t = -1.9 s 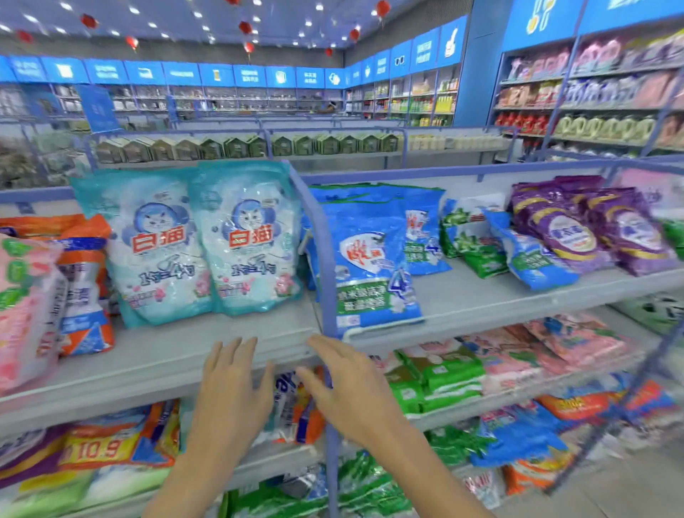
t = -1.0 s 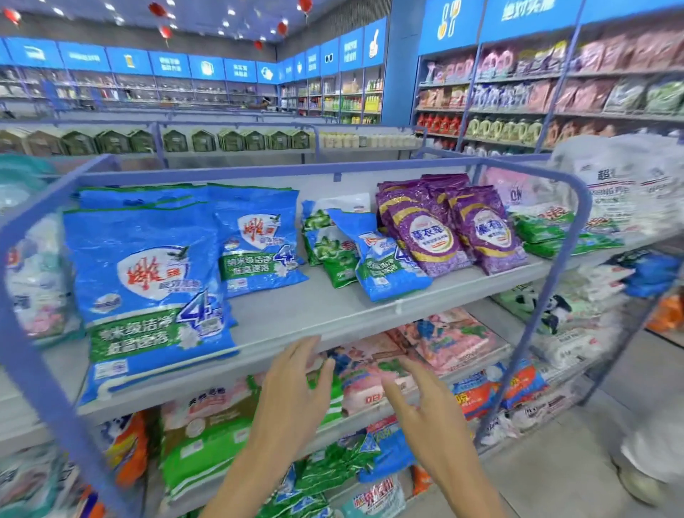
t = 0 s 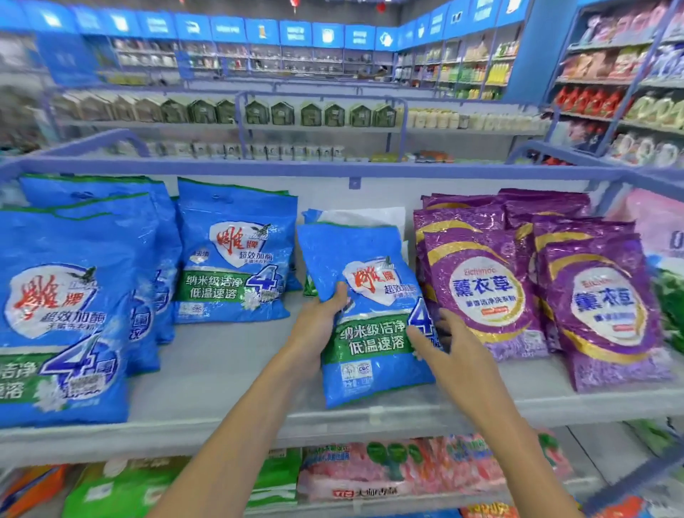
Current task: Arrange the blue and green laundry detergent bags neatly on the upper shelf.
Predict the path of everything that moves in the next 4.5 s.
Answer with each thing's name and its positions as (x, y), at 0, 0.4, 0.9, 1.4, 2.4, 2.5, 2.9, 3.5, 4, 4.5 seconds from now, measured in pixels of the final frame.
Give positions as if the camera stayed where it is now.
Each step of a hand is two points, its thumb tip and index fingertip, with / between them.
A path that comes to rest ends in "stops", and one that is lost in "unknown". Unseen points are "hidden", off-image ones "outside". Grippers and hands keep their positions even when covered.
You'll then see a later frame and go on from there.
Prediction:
blue detergent bag: (369, 312) (305, 296) (232, 266) (229, 268) (210, 272) (210, 272) hidden hidden hidden hidden
blue detergent bag: (62, 318) (62, 318) (62, 318) (62, 318) (58, 319) (62, 318) (194, 280) (224, 290) stops
left hand: (346, 285)/(354, 289) (239, 257)/(262, 276) (229, 272)/(190, 243) (264, 322)/(190, 269) (21, 343)/outside (20, 343)/(6, 344) (153, 291)/(152, 292) (245, 363)/(157, 274) (259, 342)/(226, 285) (348, 301)/(331, 296)
right hand: (405, 330)/(421, 315) (326, 323)/(327, 305) (252, 275)/(256, 273) (270, 258)/(277, 273) (33, 388)/(90, 348) (44, 389)/(83, 347) (216, 321)/(226, 301) (245, 321)/(263, 309) (334, 306)/(348, 297) (384, 301)/(405, 291)

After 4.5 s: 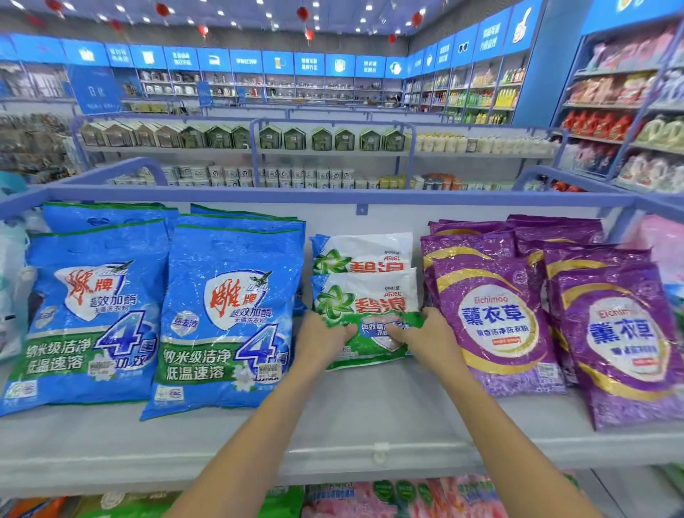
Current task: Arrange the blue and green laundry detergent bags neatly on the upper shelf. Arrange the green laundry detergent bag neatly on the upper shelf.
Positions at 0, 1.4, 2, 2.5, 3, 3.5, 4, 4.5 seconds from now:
green and white Ariel detergent bag: (367, 315) (366, 285) stops
left hand: (353, 327)/(337, 322) (374, 367)/(357, 342) outside/(496, 492) outside outside outside outside outside
right hand: (390, 328)/(412, 318) (419, 358)/(422, 341) outside outside outside outside outside outside

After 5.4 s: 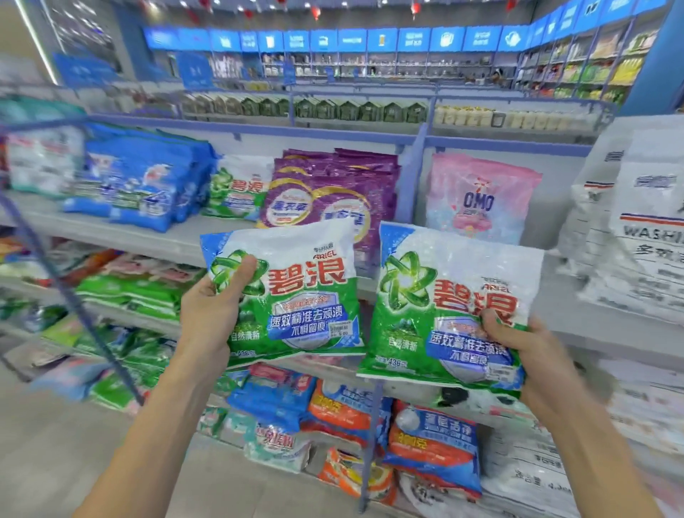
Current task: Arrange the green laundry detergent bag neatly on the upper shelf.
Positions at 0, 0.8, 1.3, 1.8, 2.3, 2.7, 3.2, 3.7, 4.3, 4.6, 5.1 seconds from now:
green and white Ariel detergent bag: (286, 292) (162, 241) (215, 199) (237, 200) hidden hidden hidden hidden hidden hidden hidden
green and white Ariel detergent bag: (451, 308) (260, 244) (276, 205) (259, 205) (222, 198) (220, 197) (218, 195) (220, 187) stops
left hand: (253, 253)/(251, 265) (123, 207)/(115, 221) (191, 172)/(191, 182) (214, 170)/(218, 175) (210, 198)/(214, 192) (208, 218)/(204, 192) (206, 217)/(201, 200) (191, 233)/(196, 220) (294, 321)/(311, 298) (373, 330)/(385, 308) (415, 325)/(415, 301)
right hand: (483, 320)/(479, 308) (263, 242)/(272, 236) (276, 199)/(284, 197) (259, 204)/(268, 203) (230, 195)/(236, 188) (217, 230)/(238, 208) (225, 230)/(241, 216) (220, 245)/(242, 238) (329, 348)/(364, 351) (416, 346)/(452, 349) (481, 267)/(520, 288)

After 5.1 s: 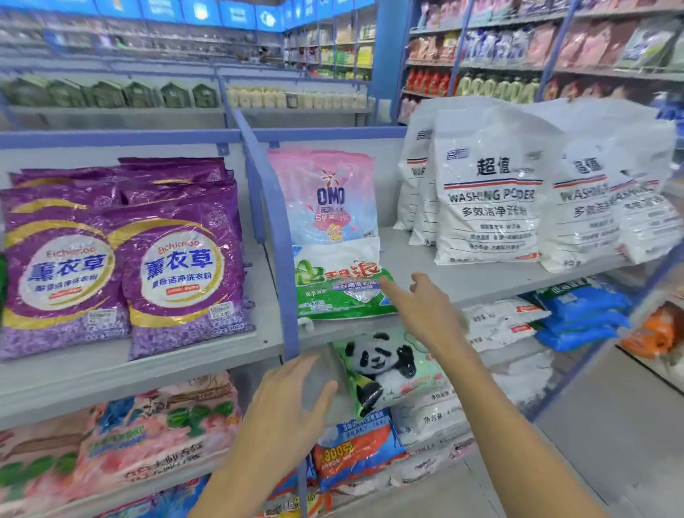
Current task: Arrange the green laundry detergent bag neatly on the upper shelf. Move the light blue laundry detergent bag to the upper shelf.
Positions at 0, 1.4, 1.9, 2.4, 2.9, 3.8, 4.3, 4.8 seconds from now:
green and white Ariel detergent bag: (342, 281) (323, 361) (27, 471) outside outside outside outside outside
left hand: (334, 376)/(318, 340) outside/(224, 453) outside outside outside outside outside outside
right hand: (374, 277)/(406, 281) (386, 485)/(330, 401) outside outside outside outside outside outside

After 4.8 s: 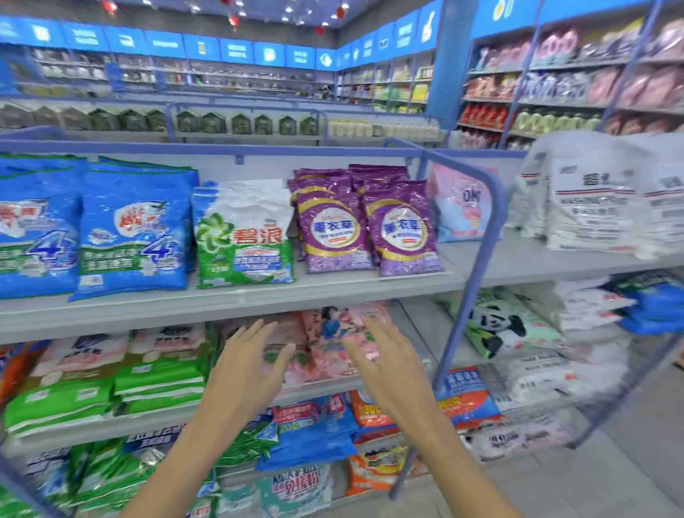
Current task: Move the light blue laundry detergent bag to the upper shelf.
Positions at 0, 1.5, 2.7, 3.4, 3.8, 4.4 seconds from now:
left hand: (294, 345)/(276, 320) outside outside outside outside outside
right hand: (352, 340)/(367, 316) outside outside outside outside outside

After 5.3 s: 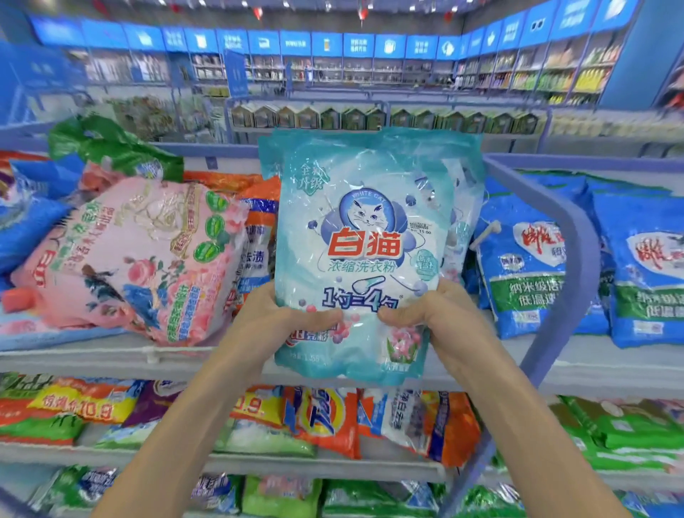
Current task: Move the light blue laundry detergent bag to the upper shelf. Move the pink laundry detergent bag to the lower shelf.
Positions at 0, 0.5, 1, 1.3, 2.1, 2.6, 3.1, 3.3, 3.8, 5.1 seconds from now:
light blue White Cat detergent bag: (361, 258) (429, 246) (441, 253) (446, 251) (415, 251) (415, 251) (415, 251) (415, 251) (415, 251) hidden
pink spouted detergent bag: (134, 260) (134, 260) (134, 260) (134, 260) (134, 260) (172, 269) (181, 244) (198, 238) (286, 338) outside
left hand: (340, 325)/(331, 295) (411, 298)/(393, 268) (419, 333)/(401, 288) (426, 332)/(404, 287) (195, 287)/(179, 274) (146, 272)/(77, 317) (111, 266)/(137, 297) (66, 260)/(124, 273) (154, 362)/(186, 341) outside
right hand: (382, 326)/(385, 293) (451, 291)/(454, 271) (457, 296)/(472, 276) (464, 295)/(482, 274) (271, 267)/(294, 231) (152, 223)/(204, 204) (112, 190)/(169, 196) (108, 156)/(158, 173) (303, 377)/(326, 328) unknown

